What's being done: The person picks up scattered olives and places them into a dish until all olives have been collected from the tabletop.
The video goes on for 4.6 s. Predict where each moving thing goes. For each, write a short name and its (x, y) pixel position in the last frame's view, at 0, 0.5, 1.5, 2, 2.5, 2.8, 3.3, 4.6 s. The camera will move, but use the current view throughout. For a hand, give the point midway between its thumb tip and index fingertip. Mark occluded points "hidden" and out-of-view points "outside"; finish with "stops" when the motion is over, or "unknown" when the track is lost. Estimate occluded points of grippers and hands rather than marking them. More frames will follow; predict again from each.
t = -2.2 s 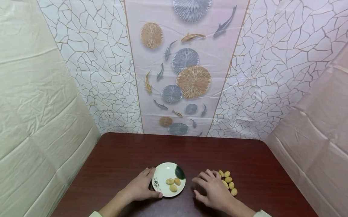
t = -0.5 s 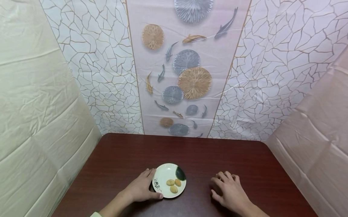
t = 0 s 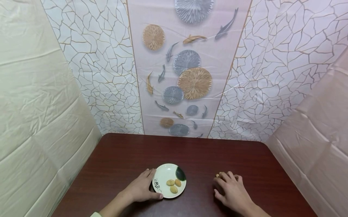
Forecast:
yellow olive: (225, 186) (225, 186) (225, 186) (225, 187) (226, 187) (225, 186) (221, 182) (201, 175)
right hand: (217, 184) (220, 183) (223, 184) (225, 184) (226, 185) (225, 184) (221, 180) (203, 175)

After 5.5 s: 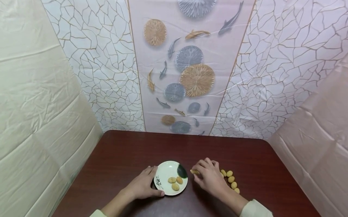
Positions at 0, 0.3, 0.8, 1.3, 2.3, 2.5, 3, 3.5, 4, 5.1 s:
yellow olive: (195, 172) (192, 171) (188, 172) (185, 172) (178, 173) (177, 174) stops
right hand: (196, 172) (194, 172) (190, 172) (187, 172) (180, 174) (180, 175) (178, 174) (176, 174) (176, 174) (180, 172)

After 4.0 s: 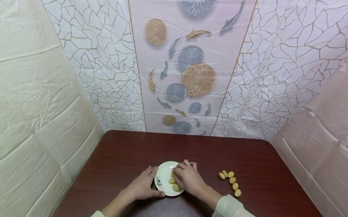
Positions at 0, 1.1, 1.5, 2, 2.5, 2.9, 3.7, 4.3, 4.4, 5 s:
right hand: (177, 175) (181, 173) (188, 172) (197, 172) (205, 174) (211, 174) (218, 176) (222, 176) stops

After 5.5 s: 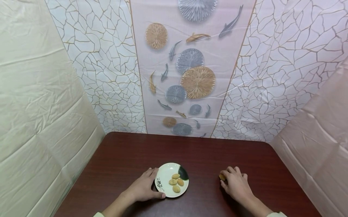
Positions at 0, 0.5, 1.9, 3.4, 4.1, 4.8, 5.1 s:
yellow olive: (222, 177) (222, 177) (214, 177) (194, 178) (187, 179) (181, 182) (178, 184)
right hand: (223, 178) (222, 179) (215, 178) (196, 178) (189, 179) (183, 182) (180, 183)

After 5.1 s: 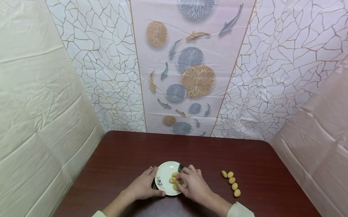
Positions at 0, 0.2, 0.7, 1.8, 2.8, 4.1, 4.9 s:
yellow olive: (178, 182) (175, 183) (171, 185) stops
right hand: (180, 182) (177, 183) (173, 185) (171, 187) (174, 185) (198, 179) (207, 180)

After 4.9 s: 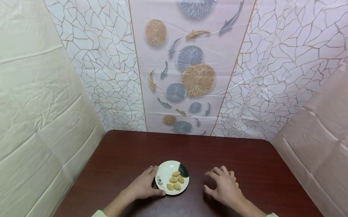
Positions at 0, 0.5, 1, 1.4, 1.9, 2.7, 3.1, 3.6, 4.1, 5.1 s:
yellow olive: (225, 174) (225, 174) (225, 174) (225, 174) (225, 174) (225, 174) (226, 174) (226, 174) (226, 174) (211, 173)
right hand: (207, 180) (212, 179) (216, 178) (220, 178) (225, 177) (226, 174) (226, 174) (227, 174) (226, 174) (213, 173)

